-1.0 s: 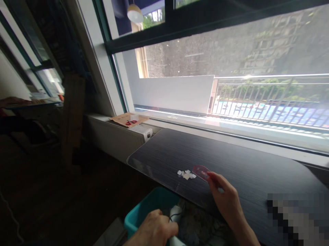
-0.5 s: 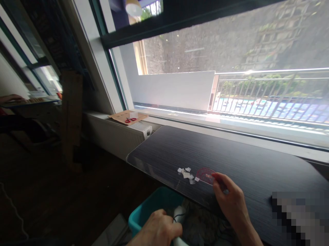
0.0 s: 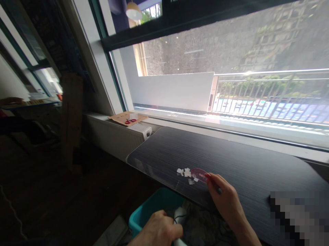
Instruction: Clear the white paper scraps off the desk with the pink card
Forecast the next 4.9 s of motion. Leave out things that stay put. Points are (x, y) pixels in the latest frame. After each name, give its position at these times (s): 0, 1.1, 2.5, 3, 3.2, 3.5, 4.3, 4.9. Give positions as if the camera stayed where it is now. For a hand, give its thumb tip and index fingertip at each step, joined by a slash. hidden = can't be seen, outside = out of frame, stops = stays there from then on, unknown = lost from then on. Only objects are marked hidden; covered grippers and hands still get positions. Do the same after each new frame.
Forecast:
translucent pink card: (199, 175) (194, 183) (204, 173) (201, 179) (204, 178) (201, 178) (205, 176) (207, 180)
teal plastic bin with checked cloth: (168, 216) (178, 216) (170, 215) (172, 216) (172, 216) (173, 217) (177, 217) (177, 217)
left hand: outside/(175, 244) outside outside/(180, 244) unknown
right hand: (208, 180)/(204, 178) (206, 187)/(201, 184) (213, 179)/(211, 176) (210, 182)/(207, 179) (213, 181)/(210, 178) (211, 182)/(207, 178) (213, 181)/(211, 178) (218, 183)/(213, 181)

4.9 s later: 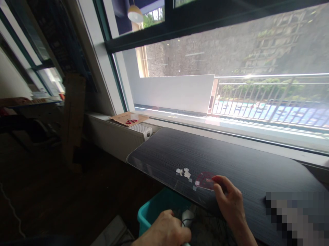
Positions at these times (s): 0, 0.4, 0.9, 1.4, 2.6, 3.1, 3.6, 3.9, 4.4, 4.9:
translucent pink card: (206, 180) (202, 175) (204, 181) (194, 184) (200, 175) (201, 178) (206, 176) (204, 176) (204, 177) (202, 182)
teal plastic bin with checked cloth: (175, 216) (176, 216) (176, 216) (176, 217) (169, 217) (169, 216) (169, 216) (169, 216) (169, 216) (165, 211)
right hand: (216, 183)/(211, 181) (209, 181)/(206, 178) (212, 183)/(208, 183) (203, 186)/(200, 185) (208, 181)/(206, 178) (208, 183)/(207, 181) (214, 179)/(212, 177) (211, 180)/(209, 178) (210, 180)/(208, 179) (210, 183)/(207, 184)

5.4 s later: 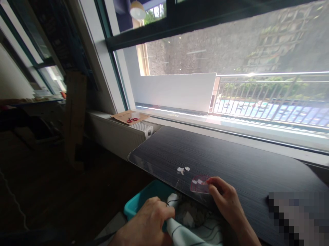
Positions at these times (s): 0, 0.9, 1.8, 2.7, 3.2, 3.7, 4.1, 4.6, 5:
translucent pink card: (200, 185) (210, 177) (209, 185) (212, 194) (208, 173) (194, 167) (194, 169) (192, 166) (188, 180)
teal plastic bin with checked cloth: (166, 206) (166, 207) (167, 209) (168, 210) (168, 211) stops
white paper scraps: (189, 175) (187, 172) (186, 173) (183, 170) (183, 170) (183, 170) (182, 171) (182, 172) (181, 180)
left hand: (173, 238)/(166, 230) (172, 241)/(167, 232) (174, 244)/(168, 236) outside/(167, 238) outside/(170, 244) (178, 244)/(176, 243) (176, 245)/(176, 243) (176, 245)/outside (171, 244)/outside
right hand: (211, 185)/(207, 187) (218, 180)/(215, 179) (218, 182)/(215, 187) (221, 188)/(220, 196) (214, 182)/(213, 180) (202, 171)/(199, 166) (202, 173)/(199, 171) (201, 172)/(196, 169) (201, 181)/(193, 181)

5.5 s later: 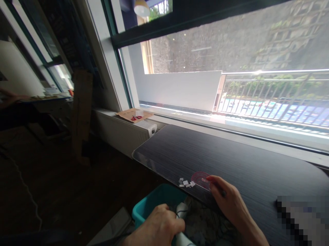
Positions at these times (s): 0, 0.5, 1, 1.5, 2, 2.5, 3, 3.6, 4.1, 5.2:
translucent pink card: (201, 180) (202, 180) (204, 182) (208, 180) (200, 179) (210, 181) (207, 182) (207, 181) (191, 183) (197, 186)
teal plastic bin with checked cloth: (172, 210) (169, 207) (169, 207) (170, 208) (171, 208) (171, 208) (171, 209) (174, 212) (175, 211) (183, 214)
left hand: outside/(176, 241) (174, 244)/(169, 234) (176, 245)/(170, 234) (177, 245)/(171, 235) outside/(172, 236) outside/(172, 235) outside/(172, 236) outside/(177, 245) (176, 243)/(176, 242) outside
right hand: (212, 183)/(207, 180) (212, 183)/(206, 180) (215, 184)/(209, 182) (218, 182)/(213, 180) (211, 183)/(207, 182) (220, 182)/(216, 183) (217, 184)/(213, 185) (218, 184)/(214, 184) (202, 186)/(197, 186) (209, 190)/(205, 190)

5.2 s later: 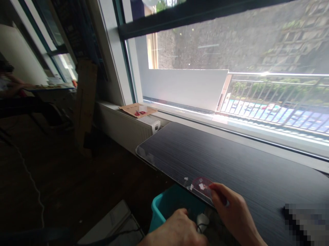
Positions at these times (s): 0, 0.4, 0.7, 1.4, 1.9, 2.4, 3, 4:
translucent pink card: (202, 187) (207, 189) (202, 187) (208, 188) (206, 181) (212, 187) (203, 189) (205, 183)
right hand: (215, 192)/(210, 191) (218, 192)/(214, 192) (214, 192)/(210, 192) (221, 192)/(217, 192) (214, 187)/(211, 186) (223, 191)/(219, 191) (214, 194)/(211, 195) (216, 190)/(212, 191)

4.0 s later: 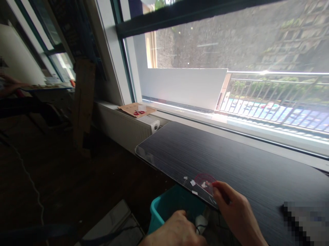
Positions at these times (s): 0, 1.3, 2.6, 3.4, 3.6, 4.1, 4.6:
translucent pink card: (205, 182) (210, 183) (212, 187) (210, 190) (211, 193) (207, 191) (197, 179)
teal plastic bin with checked cloth: (186, 215) (185, 216) (185, 216) (185, 213) (184, 211) (186, 212) (180, 210)
white paper scraps: (196, 184) (199, 188) (201, 189) (202, 190) (203, 189) (202, 189) (186, 179)
left hand: outside outside outside outside outside/(191, 244) outside outside/(187, 244)
right hand: (215, 189)/(212, 190) (219, 188)/(216, 188) (222, 192)/(219, 192) (222, 195)/(218, 195) (222, 198)/(219, 199) (220, 196)/(216, 197) (205, 182)/(203, 184)

